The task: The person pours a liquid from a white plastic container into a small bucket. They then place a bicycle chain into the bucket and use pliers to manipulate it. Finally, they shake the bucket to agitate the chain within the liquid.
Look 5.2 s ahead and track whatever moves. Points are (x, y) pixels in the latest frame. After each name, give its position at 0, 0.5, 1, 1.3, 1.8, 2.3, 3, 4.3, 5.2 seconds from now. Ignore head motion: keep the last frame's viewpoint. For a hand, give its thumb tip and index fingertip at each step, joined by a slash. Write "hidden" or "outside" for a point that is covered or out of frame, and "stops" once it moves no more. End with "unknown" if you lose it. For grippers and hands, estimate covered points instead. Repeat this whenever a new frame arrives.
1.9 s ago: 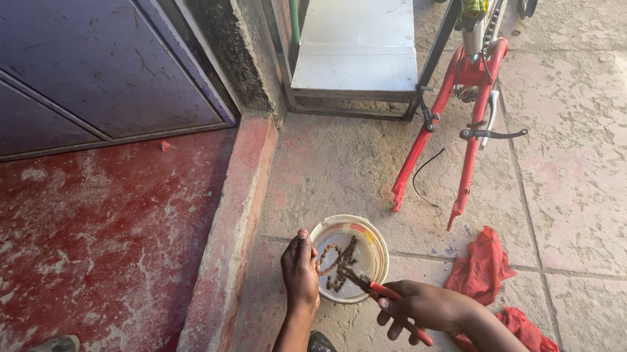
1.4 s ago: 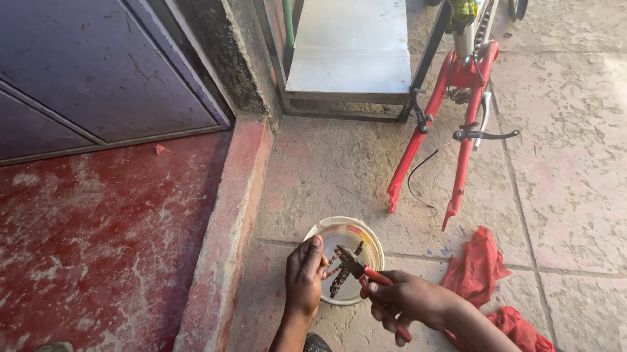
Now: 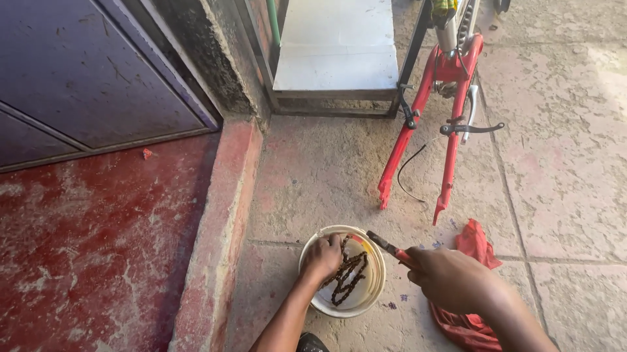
rusty bicycle chain: (347, 271) (334, 269) (319, 271) (317, 274) (322, 273) (325, 261) (302, 260) (307, 266) (328, 269)
red-handled pliers: (401, 255) (391, 271) (426, 269) (437, 277) hidden hidden hidden (422, 307) (422, 307)
left hand: (337, 239)/(337, 255) (311, 239)/(312, 276) (300, 258)/(311, 269) (284, 256)/(290, 284) (284, 252)/(305, 268) (277, 242)/(296, 265) (232, 260)/(255, 263) (250, 237)/(265, 252) (261, 235)/(290, 249)
right hand: (411, 274)/(422, 276) (403, 284)/(412, 292) (446, 281)/(424, 258) (451, 286)/(444, 285) (356, 254)/(363, 218) (357, 253)/(367, 243) (406, 241)/(402, 249) (453, 222)/(436, 225) (374, 268)/(378, 211)

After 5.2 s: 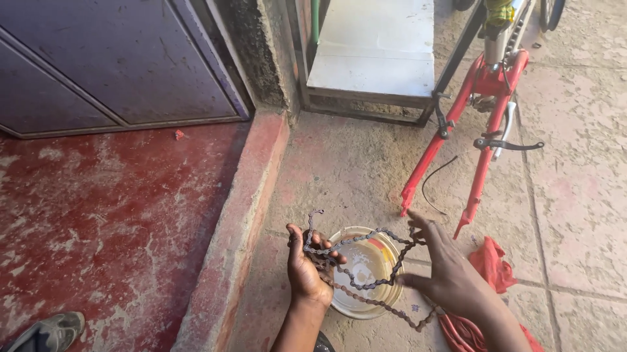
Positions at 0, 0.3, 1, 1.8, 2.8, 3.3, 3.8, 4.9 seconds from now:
rusty bicycle chain: (353, 266) (360, 266) (409, 272) (382, 257) (334, 262) (333, 265) (370, 267) (360, 266)
left hand: (290, 225)/(316, 242) (301, 230)/(334, 245) (373, 248)/(394, 247) (401, 270)/(390, 276) (296, 236)/(312, 246) (293, 234)/(311, 236) (345, 242)/(362, 243) (340, 240)/(365, 230)
right hand: (399, 271)/(409, 216) (388, 253)/(399, 241) (451, 177)/(440, 196) (434, 208)/(418, 225) (420, 289)/(400, 272) (427, 288)/(426, 285) (386, 191)/(382, 189) (355, 211)/(346, 210)

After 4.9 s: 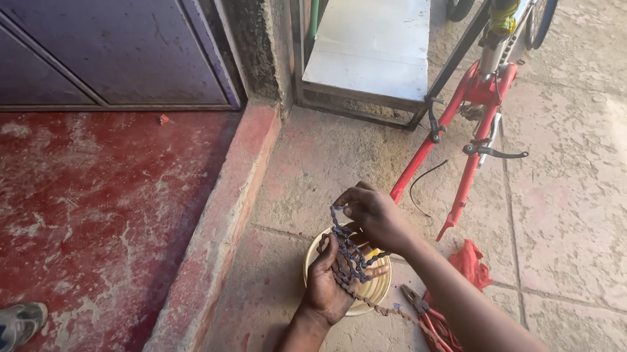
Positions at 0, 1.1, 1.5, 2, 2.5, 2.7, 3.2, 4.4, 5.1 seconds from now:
rusty bicycle chain: (350, 260) (328, 255) (329, 256) (322, 257) (335, 258) (347, 249) (352, 255) (351, 265) (321, 264)
left hand: (331, 234)/(356, 225) (304, 233)/(332, 227) (309, 236)/(334, 211) (307, 239)/(305, 224) (313, 234)/(331, 216) (316, 234)/(336, 225) (337, 232)/(361, 237) (340, 237)/(362, 239) (292, 233)/(312, 227)
right hand: (347, 205)/(338, 204) (366, 244)/(361, 231) (348, 258)/(347, 242) (344, 272)/(355, 251) (366, 252)/(369, 257) (387, 229)/(386, 228) (356, 221)/(363, 235) (336, 208)/(344, 225) (356, 255)/(352, 227)

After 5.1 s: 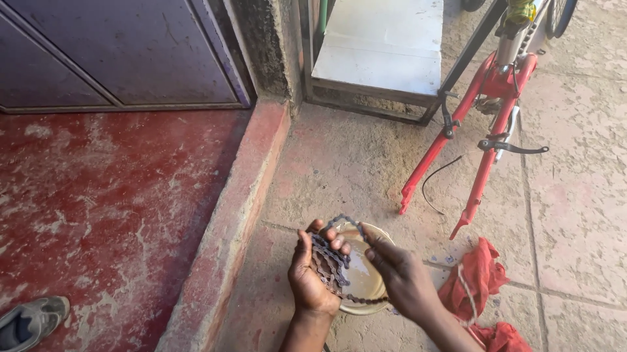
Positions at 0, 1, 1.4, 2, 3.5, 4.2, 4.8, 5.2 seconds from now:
rusty bicycle chain: (330, 262) (317, 254) (329, 260) (349, 263) (352, 261) (345, 258) (347, 266) (321, 252)
left hand: (301, 231)/(320, 225) (297, 232)/(315, 218) (310, 235)/(332, 235) (329, 235)/(350, 235) (339, 244)/(363, 229) (334, 249)/(360, 223) (338, 254)/(354, 240) (295, 246)/(312, 227)
right hand: (366, 254)/(362, 225) (367, 277)/(368, 276) (395, 269)/(392, 270) (381, 238)/(380, 234) (377, 252)/(367, 241) (372, 256)/(377, 282) (370, 275)/(392, 280) (406, 264)/(420, 267)

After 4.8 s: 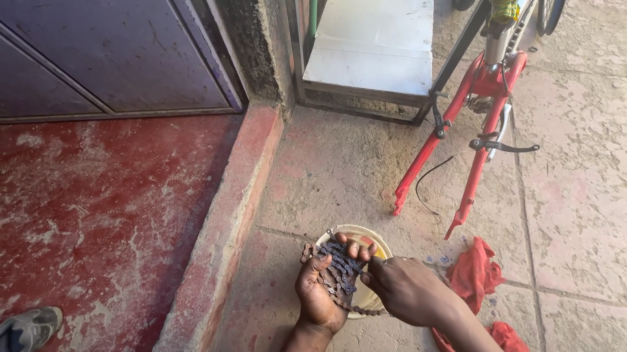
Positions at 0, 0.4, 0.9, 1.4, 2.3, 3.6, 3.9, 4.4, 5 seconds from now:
rusty bicycle chain: (338, 271) (309, 257) (353, 270) (381, 285) (336, 246) (355, 256) (346, 262) (331, 274) hidden
left hand: (327, 260)/(344, 245) (284, 252)/(300, 232) (340, 249)/(374, 249) (366, 276)/(392, 280) (313, 237)/(344, 222) (323, 241)/(337, 226) (327, 241)/(322, 230) (320, 251)/(321, 246) (332, 256)/(324, 250)
right hand: (363, 279)/(385, 284) (399, 267)/(414, 270) (407, 249)/(412, 249) (375, 251)/(377, 247) (397, 225)/(404, 211) (333, 299)/(354, 244) (342, 296)/(356, 262) (343, 255)/(349, 262) (388, 271)/(398, 276)

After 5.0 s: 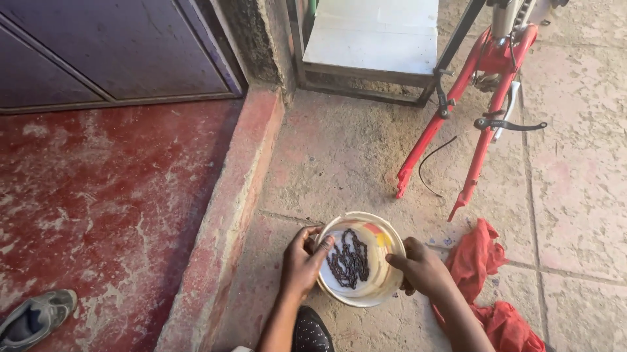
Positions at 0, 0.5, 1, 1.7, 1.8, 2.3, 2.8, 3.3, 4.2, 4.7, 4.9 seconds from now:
small white plastic bucket: (360, 259) (386, 262) (375, 274) (368, 237) (372, 234) (369, 243) (372, 258) (377, 249) (374, 222) (366, 228) (373, 218)
left hand: (332, 238)/(325, 233) (112, 198)/(129, 180) (355, 210)/(337, 195) (349, 189)/(318, 178) (352, 192)/(320, 173) (345, 194)/(324, 172) (343, 199)/(325, 175) (354, 200)/(332, 179) (344, 211)/(329, 188) (320, 202)/(314, 169) (321, 204)/(309, 177)
right hand: (388, 253)/(398, 257) (417, 258)/(416, 245) (405, 258)/(407, 249) (392, 256)/(395, 242) (391, 257)/(395, 242) (395, 248)/(396, 242) (406, 259)/(404, 250) (409, 255)/(407, 250) (393, 245)/(395, 244) (371, 235)/(373, 229) (396, 216)/(396, 220)

